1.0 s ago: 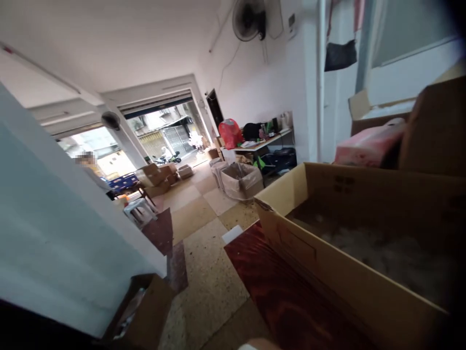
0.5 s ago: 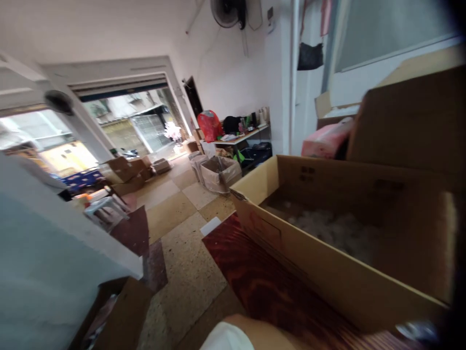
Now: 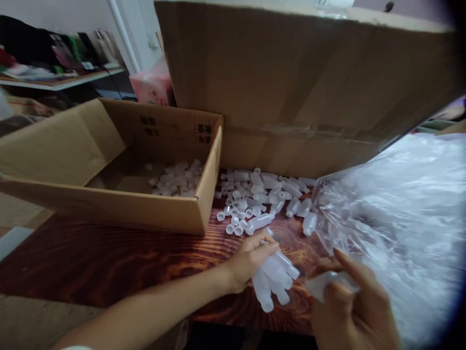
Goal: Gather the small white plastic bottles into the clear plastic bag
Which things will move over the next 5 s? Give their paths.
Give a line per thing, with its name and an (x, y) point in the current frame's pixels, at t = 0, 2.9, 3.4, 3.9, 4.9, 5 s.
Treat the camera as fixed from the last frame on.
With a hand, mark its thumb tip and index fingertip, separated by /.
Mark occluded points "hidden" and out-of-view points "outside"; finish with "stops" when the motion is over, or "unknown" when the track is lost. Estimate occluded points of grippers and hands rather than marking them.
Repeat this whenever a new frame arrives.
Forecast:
bunch of small white plastic bottles: (272, 276) (293, 277) (274, 283) (270, 281) (263, 278) (263, 272)
right hand: (320, 278)/(333, 255) (261, 300)/(268, 283) (280, 290)/(278, 267) (258, 235)/(258, 229) (318, 228)/(313, 233) (312, 224)/(314, 230)

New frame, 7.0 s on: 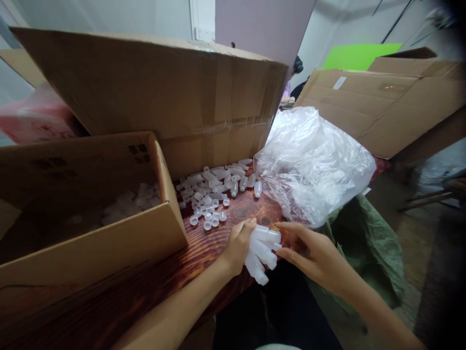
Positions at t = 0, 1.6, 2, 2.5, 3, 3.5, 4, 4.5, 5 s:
bunch of small white plastic bottles: (261, 251) (255, 244) (253, 243) (255, 245) (258, 247) (257, 248) (264, 285) (262, 276) (251, 241)
left hand: (258, 219)/(258, 232) (243, 213)/(267, 231) (242, 212)/(263, 227) (243, 215)/(263, 230) (247, 215)/(271, 233) (248, 216)/(268, 233) (271, 248)/(277, 262) (269, 247)/(277, 261) (239, 211)/(260, 226)

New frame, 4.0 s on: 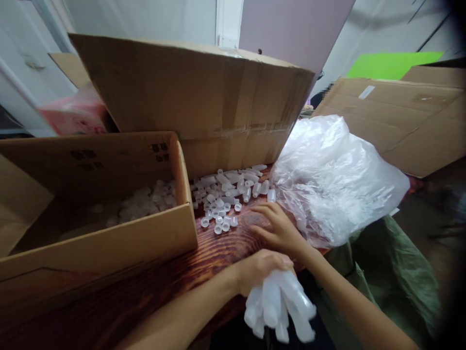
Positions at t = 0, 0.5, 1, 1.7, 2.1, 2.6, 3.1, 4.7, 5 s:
bunch of small white plastic bottles: (278, 304) (275, 293) (263, 253) (266, 249) (267, 248) (265, 245) (267, 249) (262, 244) (260, 243)
left hand: (287, 264)/(292, 280) (285, 263)/(293, 278) (252, 218)/(273, 237) (250, 219)/(255, 231) (253, 219)/(256, 233) (251, 217)/(255, 230) (256, 217)/(259, 232) (250, 214)/(270, 226) (248, 214)/(267, 224)
right hand: (255, 225)/(253, 212) (235, 221)/(233, 217) (275, 208)/(271, 202) (283, 261)/(268, 243) (278, 267)/(263, 246) (281, 249)/(271, 235) (277, 254)/(282, 250) (334, 295)/outside (301, 273)/(299, 270)

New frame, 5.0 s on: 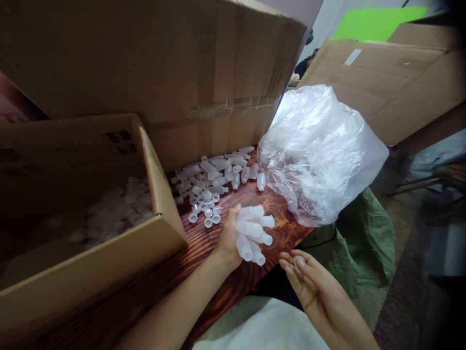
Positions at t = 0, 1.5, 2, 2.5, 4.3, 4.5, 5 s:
bunch of small white plastic bottles: (253, 232) (259, 237) (258, 240) (276, 292) (251, 230) stops
left hand: (238, 204)/(258, 212) (245, 205)/(259, 215) (246, 207)/(257, 220) (300, 274)/(300, 284) (232, 203)/(237, 217) (232, 203)/(237, 217) (236, 202)/(238, 218)
right hand: (295, 258)/(291, 252) (278, 253)/(278, 252) (285, 247)/(278, 248) (213, 225)/(211, 219) (259, 261)/(262, 250) (267, 258)/(255, 247) (257, 261)/(268, 259)

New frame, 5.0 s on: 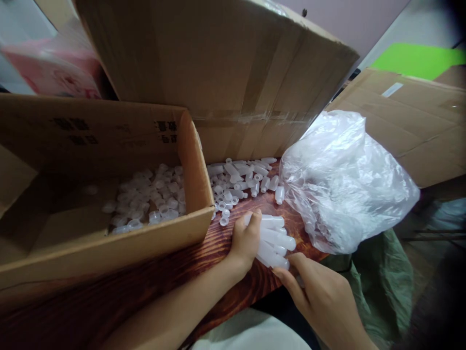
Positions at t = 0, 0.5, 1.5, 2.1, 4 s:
right hand: (278, 273)/(286, 274) (289, 275)/(289, 269) (289, 273)/(287, 271) (290, 261)/(287, 268) (285, 271)/(279, 259)

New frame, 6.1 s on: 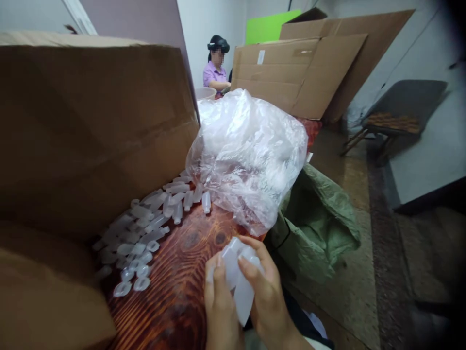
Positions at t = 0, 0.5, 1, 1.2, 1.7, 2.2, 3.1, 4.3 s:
bunch of small white plastic bottles: (239, 274) (314, 204) hidden hidden hidden hidden hidden hidden
handful of small white plastic bottles: hidden hidden hidden hidden (194, 242) (209, 248) (206, 257) (182, 248)
left hand: (222, 256)/(226, 252) (340, 209)/(306, 195) (260, 244)/(263, 259) (205, 238)/(211, 257) (184, 235)/(198, 238) (184, 238)/(214, 240) (190, 240)/(199, 249) (174, 233)/(187, 232)
right hand: (248, 259)/(245, 242) (348, 201)/(351, 202) (240, 214)/(230, 209) (208, 212)/(196, 216) (181, 215)/(183, 219) (173, 220)/(162, 224) (151, 237)/(151, 243) (188, 254)/(189, 261)

